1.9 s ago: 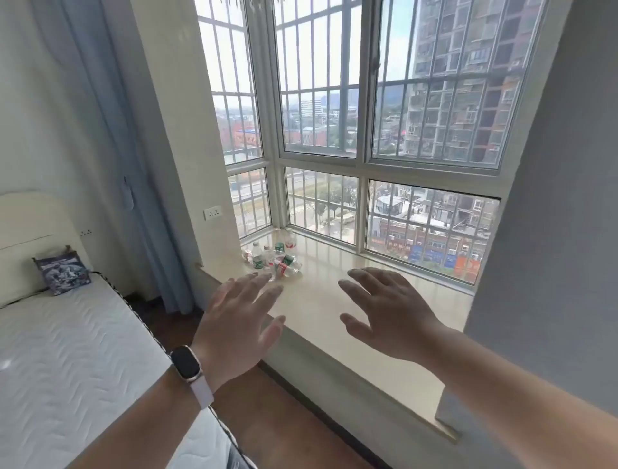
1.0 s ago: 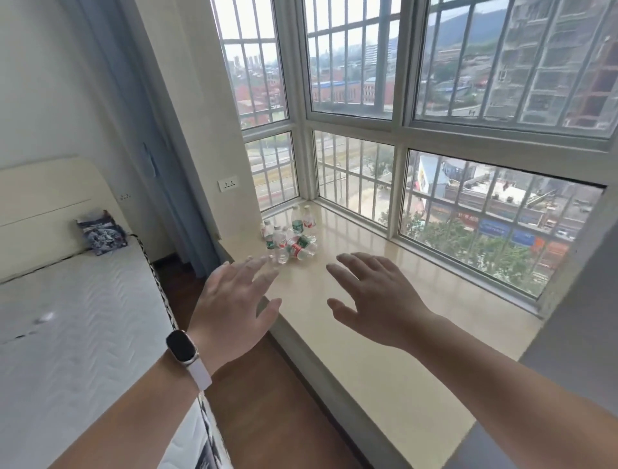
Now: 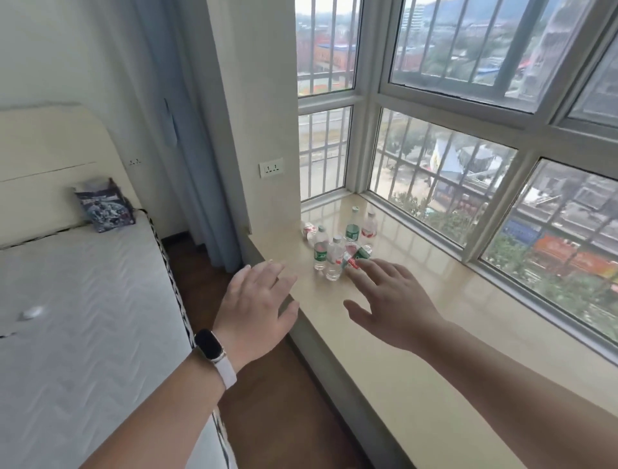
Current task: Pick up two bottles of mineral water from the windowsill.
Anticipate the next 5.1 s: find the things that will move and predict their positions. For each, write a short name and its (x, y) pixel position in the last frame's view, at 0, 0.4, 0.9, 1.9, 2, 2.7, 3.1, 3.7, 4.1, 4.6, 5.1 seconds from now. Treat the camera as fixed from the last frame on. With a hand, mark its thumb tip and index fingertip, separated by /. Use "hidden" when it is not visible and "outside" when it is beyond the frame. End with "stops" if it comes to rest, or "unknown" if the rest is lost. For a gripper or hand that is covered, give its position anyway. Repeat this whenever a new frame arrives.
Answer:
white-capped water bottle with red and white label: (335, 259) (335, 259) (335, 259) (335, 259) (335, 259) (332, 254) (333, 248) (336, 236) (357, 248) (424, 329) outside
red-capped water bottle with landscape label: (351, 261) (351, 261) (351, 261) (351, 261) (343, 261) (346, 264) (351, 253) (370, 243) (388, 248) (472, 368) outside
left hand: (290, 306)/(289, 280) (286, 263)/(286, 243) (311, 213)/(310, 209) (341, 258)/(330, 248) (341, 258)/(330, 249) (339, 252)/(329, 246) (339, 248)/(332, 239) (337, 236)/(336, 227) (354, 248)/(363, 237) (411, 335)/(433, 321) outside
right hand: (349, 303)/(350, 272) (327, 261)/(331, 243) (337, 227)/(341, 214) (349, 265)/(353, 257) (347, 270)/(352, 260) (348, 272)/(356, 263) (347, 259)/(358, 251) (355, 247)/(372, 242) (366, 251)/(384, 241) (430, 351)/(467, 366) outside

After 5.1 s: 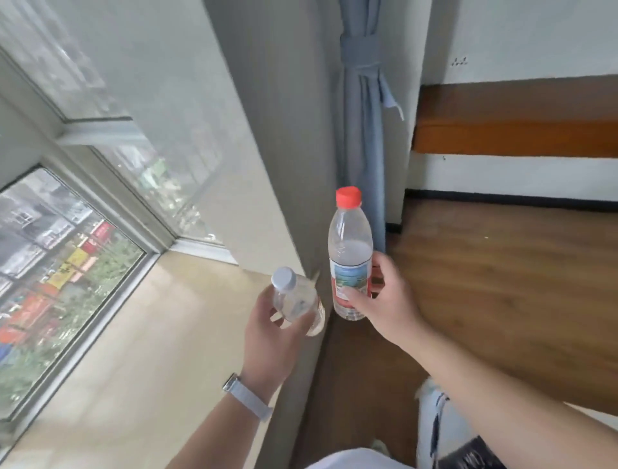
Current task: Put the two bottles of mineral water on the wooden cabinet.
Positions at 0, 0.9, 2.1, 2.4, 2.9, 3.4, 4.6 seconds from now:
white-capped water bottle with red and white label: (297, 302) (419, 160) (584, 58) (593, 53) (603, 34) (606, 41) outside
red-capped water bottle with landscape label: (351, 255) (490, 159) outside outside outside outside outside
left hand: (314, 314)/(292, 287) (428, 167)/(423, 145) (601, 53)/(587, 42) (609, 47)/(598, 38) (615, 26)/(607, 19) outside/(611, 24) outside
right hand: (342, 290)/(357, 256) (466, 187)/(498, 175) outside outside outside outside outside

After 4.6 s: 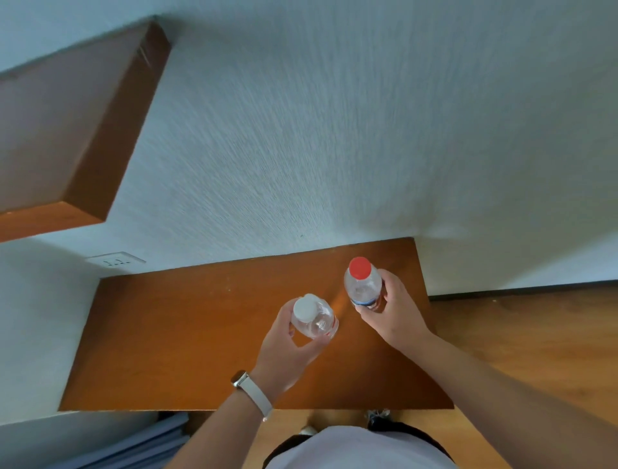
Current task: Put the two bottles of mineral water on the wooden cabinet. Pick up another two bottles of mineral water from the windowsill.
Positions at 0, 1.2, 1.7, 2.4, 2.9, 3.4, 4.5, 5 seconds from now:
white-capped water bottle with red and white label: (315, 317) (292, 370) (292, 370) hidden hidden hidden hidden hidden
red-capped water bottle with landscape label: (364, 284) outside hidden hidden hidden hidden hidden hidden
left hand: (332, 336)/(307, 301) outside outside outside unknown
right hand: (353, 310)/(368, 272) outside outside outside unknown

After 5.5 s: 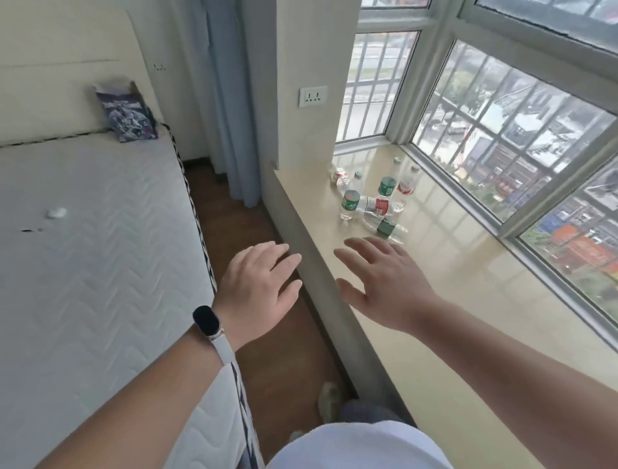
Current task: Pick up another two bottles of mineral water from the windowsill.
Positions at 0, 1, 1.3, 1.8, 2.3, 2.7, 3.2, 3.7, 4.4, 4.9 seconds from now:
green-label water bottle: (351, 197) (351, 197) (351, 197) (351, 197) (351, 197) (351, 196) (354, 177) (368, 180) (442, 254) outside
green-label water bottle: (384, 227) (384, 227) (384, 227) (384, 227) (381, 223) (381, 231) (374, 212) (394, 209) (476, 307) outside
left hand: (293, 280)/(292, 259) (326, 159)/(329, 151) (342, 162)/(345, 156) (343, 179)/(346, 173) (358, 194)/(359, 183) (358, 190)/(359, 183) (359, 175)/(365, 161) (365, 175)/(374, 169) (437, 251)/(458, 247) outside
right hand: (341, 280)/(341, 255) (350, 169)/(355, 163) (361, 168)/(367, 167) (364, 183)/(372, 182) (378, 217)/(387, 213) (383, 228)/(387, 222) (369, 207)/(382, 204) (381, 200)/(400, 202) (451, 286)/(481, 304) outside

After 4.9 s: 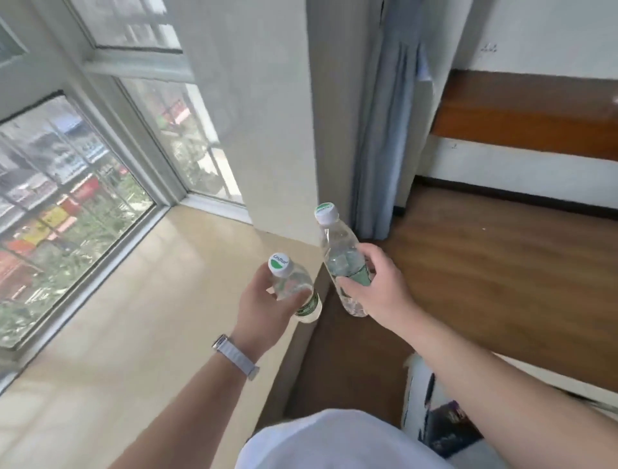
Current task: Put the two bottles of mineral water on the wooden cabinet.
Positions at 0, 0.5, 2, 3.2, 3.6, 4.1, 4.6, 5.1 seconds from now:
green-label water bottle: (295, 287) (395, 220) (554, 103) outside outside outside outside (616, 63)
green-label water bottle: (345, 261) (446, 230) (607, 128) outside outside outside outside outside
left hand: (308, 291)/(293, 270) (406, 220)/(399, 204) (575, 98)/(570, 82) outside outside outside outside outside
right hand: (339, 281)/(349, 252) (438, 227)/(461, 212) (602, 116)/outside outside outside outside outside outside

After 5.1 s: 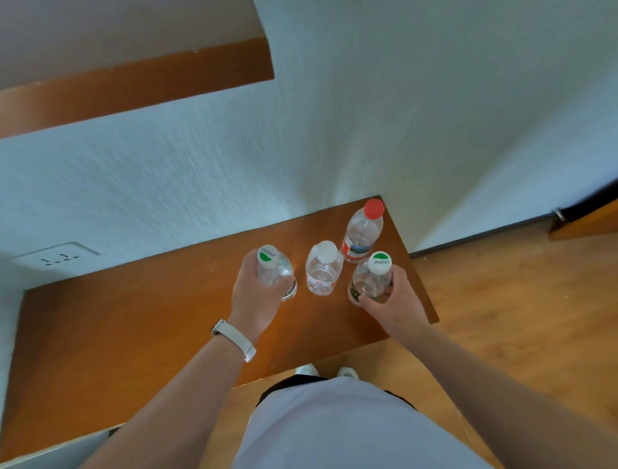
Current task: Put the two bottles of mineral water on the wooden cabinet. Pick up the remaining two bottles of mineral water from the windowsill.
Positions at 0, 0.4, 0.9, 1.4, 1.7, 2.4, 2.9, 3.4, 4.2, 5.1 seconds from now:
left hand: (294, 274)/(269, 251) (290, 280)/(266, 253) (288, 326)/(266, 301) outside outside unknown
right hand: (354, 298)/(379, 267) (355, 298)/(380, 268) (391, 299)/(398, 265) outside/(336, 440) outside unknown

